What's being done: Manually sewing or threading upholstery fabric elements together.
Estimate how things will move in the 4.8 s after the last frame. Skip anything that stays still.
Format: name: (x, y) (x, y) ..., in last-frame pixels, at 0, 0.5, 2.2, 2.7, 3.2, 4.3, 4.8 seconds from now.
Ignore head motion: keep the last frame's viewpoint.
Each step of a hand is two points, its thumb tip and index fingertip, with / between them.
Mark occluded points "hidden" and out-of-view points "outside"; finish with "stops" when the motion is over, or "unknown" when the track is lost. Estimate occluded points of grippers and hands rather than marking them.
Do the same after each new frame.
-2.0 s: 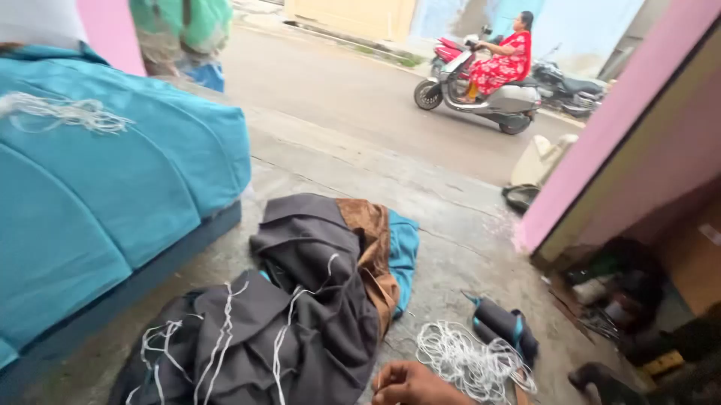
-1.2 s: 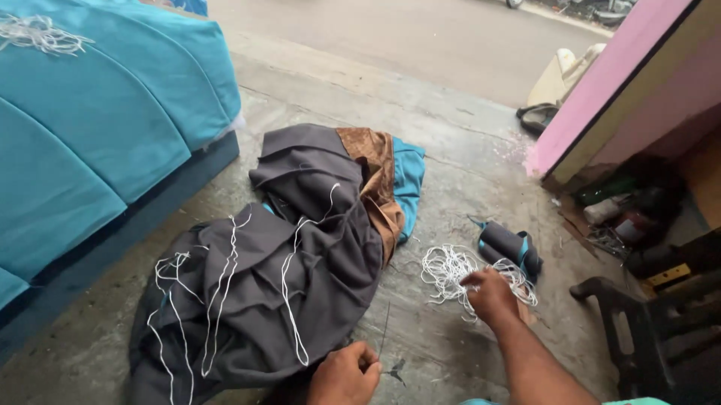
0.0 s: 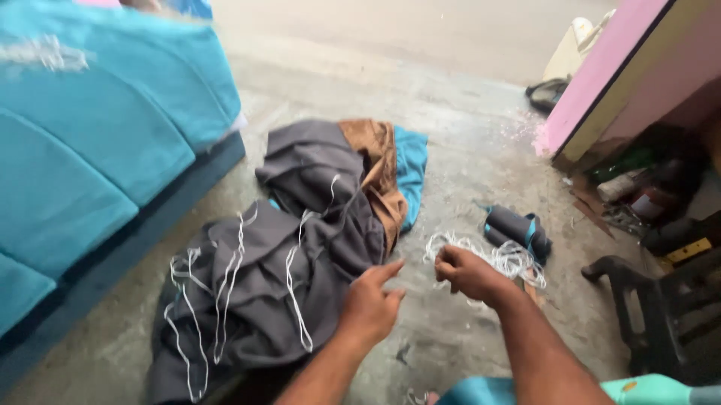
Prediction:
length of white string: (439, 270) (457, 243) (355, 266) (374, 320) (391, 367) (378, 389) (381, 389)
left hand: (400, 295)/(402, 271) (450, 240)/(448, 245) (371, 320)/(375, 309) unknown
right hand: (436, 269)/(437, 273) (459, 249)/(452, 255) (357, 249)/(331, 250) (489, 242)/(485, 237) (453, 228)/(452, 212) (364, 288)/(341, 283) (389, 266)/(389, 271)

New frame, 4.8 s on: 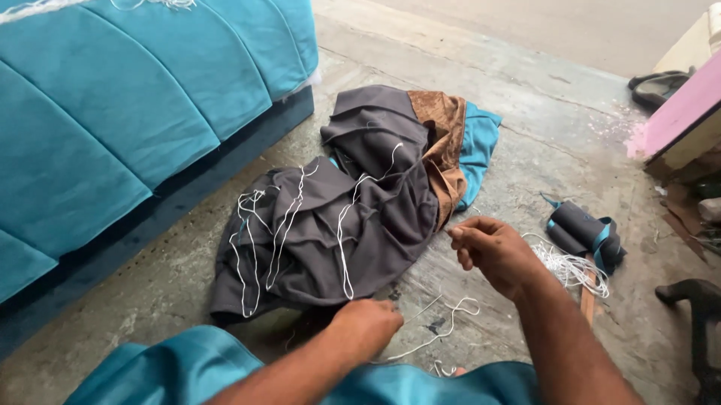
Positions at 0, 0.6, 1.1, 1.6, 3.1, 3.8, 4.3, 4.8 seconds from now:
long upholstery needle: (431, 304) hidden hidden (336, 279) hidden hidden hidden hidden
length of white string: (428, 342) (434, 326) (400, 350) (395, 348) (363, 340) stops
left hand: (389, 336)/(395, 331) (386, 328)/(388, 334) (472, 316)/(473, 310) (349, 240)/(354, 226) (359, 242)/(360, 234) (357, 243)/(360, 234) (357, 243)/(359, 236) (351, 226)/(355, 216)
right hand: (457, 230)/(455, 236) (502, 210)/(498, 213) (558, 202)/(555, 204) (415, 218)/(413, 217) (378, 225)/(374, 223) (379, 227)/(373, 224) (376, 232)/(374, 219) (370, 232)/(388, 208)

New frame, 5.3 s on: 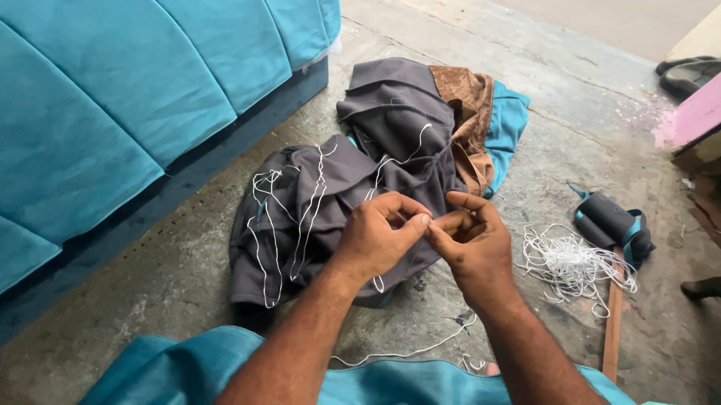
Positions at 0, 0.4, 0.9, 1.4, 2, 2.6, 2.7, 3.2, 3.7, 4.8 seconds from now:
grey, brown and teal upholstery cover: (370, 178) (370, 178) (370, 178) (370, 178) (376, 185) (371, 145) (378, 145) (344, 158) (331, 167) (337, 167)
long upholstery needle: hidden hidden (421, 224) (526, 257) (615, 143) (453, 211) (430, 220) (325, 264) hidden (423, 274)
length of white string: (428, 349) (430, 348) (435, 346) (444, 352) (459, 339) (433, 347) (420, 348) (407, 306) hidden (554, 328)
left hand: (425, 219)/(422, 216) (423, 208)/(420, 214) (391, 180)/(399, 184) (430, 178)/(439, 185) (424, 261)/(422, 246) (408, 180)/(404, 176) (379, 170)/(378, 170) (317, 101)/(320, 99) (374, 219)/(367, 194) (387, 222)/(383, 211)
right hand: (430, 227)/(450, 197) (430, 227)/(449, 196) (442, 225)/(435, 215) (484, 209)/(480, 189) (572, 208)/(571, 184) (478, 235)/(466, 238) (426, 250)/(415, 254) (334, 282)/(325, 289) unknown

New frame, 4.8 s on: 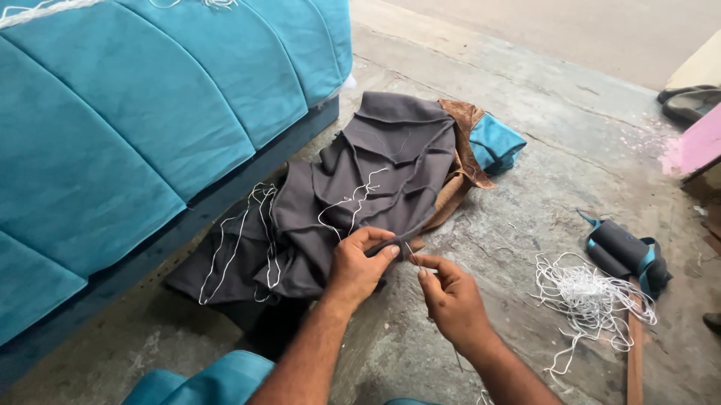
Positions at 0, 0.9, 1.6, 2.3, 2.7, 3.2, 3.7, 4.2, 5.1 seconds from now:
grey, brown and teal upholstery cover: (349, 197) (346, 200) (357, 209) (370, 209) (370, 211) (375, 212) (372, 215) (373, 218) (367, 220)
long upholstery needle: (431, 299) (426, 296) (412, 282) (422, 316) (420, 315) (417, 313) (415, 312) hidden hidden
length of white string: (563, 354) (557, 365) (453, 389) (463, 384) (447, 380) (447, 381) (450, 379) (447, 378) (445, 381)
left hand: (396, 248)/(392, 238) (397, 247)/(395, 238) (411, 263)/(415, 258) (416, 285)/(426, 280) (414, 324)/(409, 321) (415, 269)/(416, 288) (419, 269)/(421, 272) (421, 265)/(429, 280) (423, 273)/(438, 284)
right hand: (420, 274)/(411, 262) (417, 269)/(408, 265) (412, 276)/(403, 280) (435, 256)/(428, 273) (431, 265)/(432, 276) (430, 272)/(427, 278) (434, 273)/(425, 282) (431, 274)/(425, 282) (438, 282)/(427, 285)

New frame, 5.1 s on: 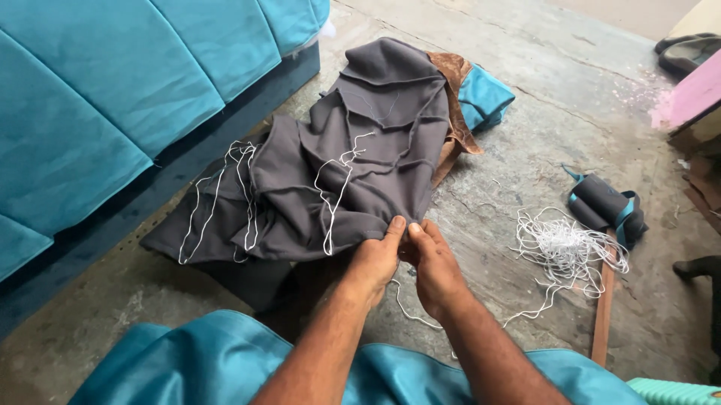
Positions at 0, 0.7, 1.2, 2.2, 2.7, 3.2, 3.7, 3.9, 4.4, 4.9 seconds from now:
length of white string: (419, 320) (410, 298) (408, 299) (406, 294) (407, 293) (407, 298) (408, 306) (407, 304) (428, 327) (423, 315)
left hand: (400, 219)/(416, 230) (404, 222)/(415, 233) (405, 224)/(413, 234) (404, 227)/(407, 236) (407, 226)/(405, 233) (411, 226)/(405, 224) (404, 233)/(400, 241) (400, 239)/(398, 247) (407, 245)/(405, 243) (408, 240)/(411, 260)
right hand: (414, 227)/(404, 231) (421, 230)/(411, 234) (422, 233)/(416, 238) (419, 235)/(413, 241) (421, 235)/(411, 236) (424, 237)/(417, 243) (416, 244)/(407, 246) (411, 247)/(404, 251) (417, 241)/(413, 235) (418, 235)/(407, 233)

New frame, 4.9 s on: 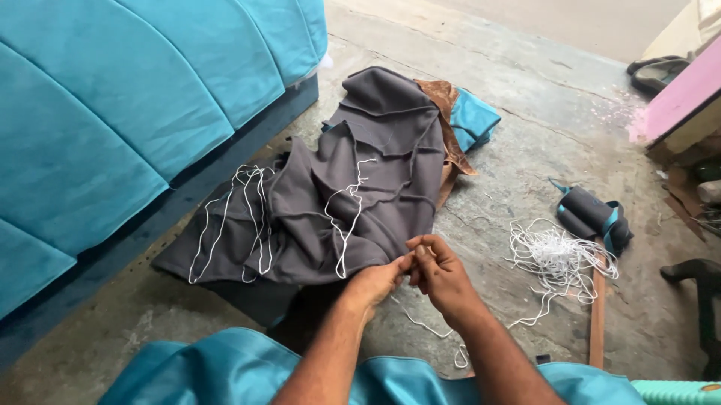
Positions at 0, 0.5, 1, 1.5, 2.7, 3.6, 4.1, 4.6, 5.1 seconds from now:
grey, brown and teal upholstery cover: (347, 191) (343, 187) (341, 204) (347, 171) (345, 191) stops
long upholstery needle: (412, 256) (405, 250) hidden hidden (511, 272) stops
length of white string: (426, 326) (407, 300) (455, 314) hidden (480, 215) (386, 263) (333, 286) (341, 276) (415, 201)
loose teal fabric piece: (377, 381) (377, 381) (377, 381) (377, 381) (377, 381) (377, 381) (350, 396) (362, 380) (353, 362)
left hand: (407, 256)/(411, 275) (399, 262)/(394, 267) (389, 243)/(388, 255) (385, 269)/(377, 282) (455, 220)/(449, 218) (374, 257)/(367, 255) (299, 312)/(311, 303) (307, 267)/(302, 262) (412, 195)/(406, 204)
right hand: (417, 250)/(407, 248) (423, 231)/(415, 233) (428, 210)/(422, 201) (507, 131)/(498, 133) (542, 185)/(544, 177) (479, 219)/(473, 227) (471, 356)/(477, 353) (454, 294)/(465, 289) (480, 202)/(475, 202)

